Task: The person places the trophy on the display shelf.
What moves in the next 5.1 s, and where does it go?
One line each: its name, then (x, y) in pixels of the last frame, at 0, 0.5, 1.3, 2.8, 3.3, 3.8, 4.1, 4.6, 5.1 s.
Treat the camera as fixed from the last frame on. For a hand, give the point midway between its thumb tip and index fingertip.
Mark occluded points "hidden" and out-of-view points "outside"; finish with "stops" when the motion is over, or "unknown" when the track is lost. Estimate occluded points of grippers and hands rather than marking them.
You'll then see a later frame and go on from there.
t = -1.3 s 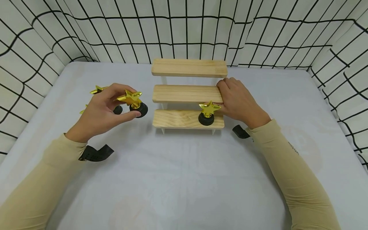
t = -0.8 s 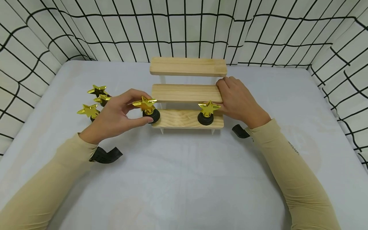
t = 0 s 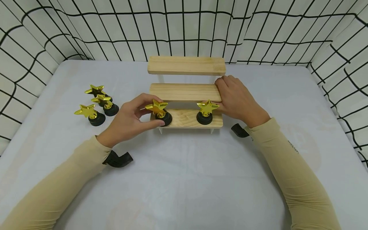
left hand: (155, 114) (157, 114) (160, 113) (124, 100) (87, 86) (83, 95) (84, 101) (89, 108) (90, 114)

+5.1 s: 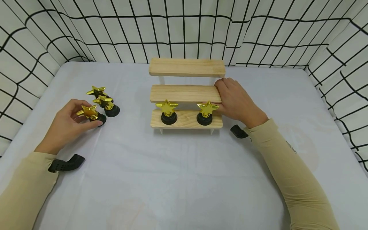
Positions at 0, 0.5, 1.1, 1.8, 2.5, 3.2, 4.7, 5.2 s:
gold star trophy with black base: (93, 115) (91, 113) (83, 109) (77, 103) (80, 98) (90, 93) (117, 88) (129, 86)
left hand: (92, 115) (89, 114) (80, 110) (75, 104) (77, 99) (85, 95) (109, 91) (122, 89)

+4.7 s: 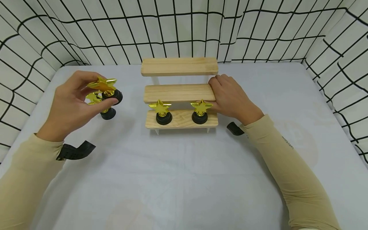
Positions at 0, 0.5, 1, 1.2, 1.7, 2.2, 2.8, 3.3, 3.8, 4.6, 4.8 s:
gold star trophy with black base: (108, 91) (120, 87) (131, 84) (138, 81) (154, 77) (171, 73) (192, 78) (201, 81) (203, 81) (204, 84) (204, 84)
left hand: (102, 94) (114, 91) (126, 87) (133, 84) (148, 79) (166, 74) (189, 78) (198, 82) (200, 82) (200, 86) (200, 86)

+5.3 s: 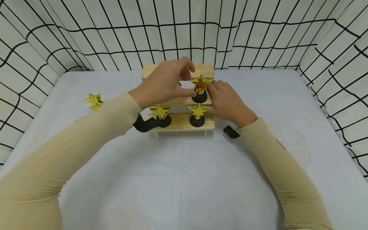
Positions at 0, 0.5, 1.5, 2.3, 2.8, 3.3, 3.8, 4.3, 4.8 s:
gold star trophy with black base: (97, 107) (97, 107) (97, 107) (97, 107) (97, 107) (101, 110) (102, 110) (106, 110) (109, 109)
left hand: (187, 84) (161, 73) (103, 81) (95, 98) (97, 105) (100, 109) (102, 112) (105, 112) (109, 110)

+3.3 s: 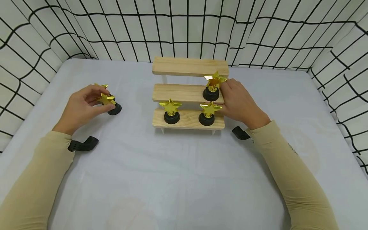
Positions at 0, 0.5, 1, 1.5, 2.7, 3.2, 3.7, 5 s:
gold star trophy with black base: (110, 104) (111, 104) (115, 104) (119, 103) (122, 104) stops
left hand: (105, 101) (108, 104) (111, 105) (115, 103) stops

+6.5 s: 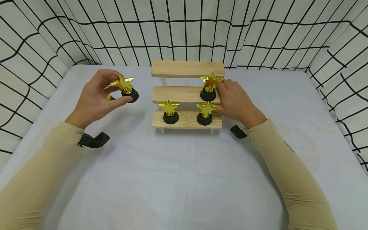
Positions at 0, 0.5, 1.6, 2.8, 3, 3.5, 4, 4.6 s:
gold star trophy with black base: (127, 89) (137, 84) (159, 84) (168, 86) stops
left hand: (119, 90) (130, 85) (152, 83) (161, 87) (162, 85) (149, 84) (121, 76) (98, 76)

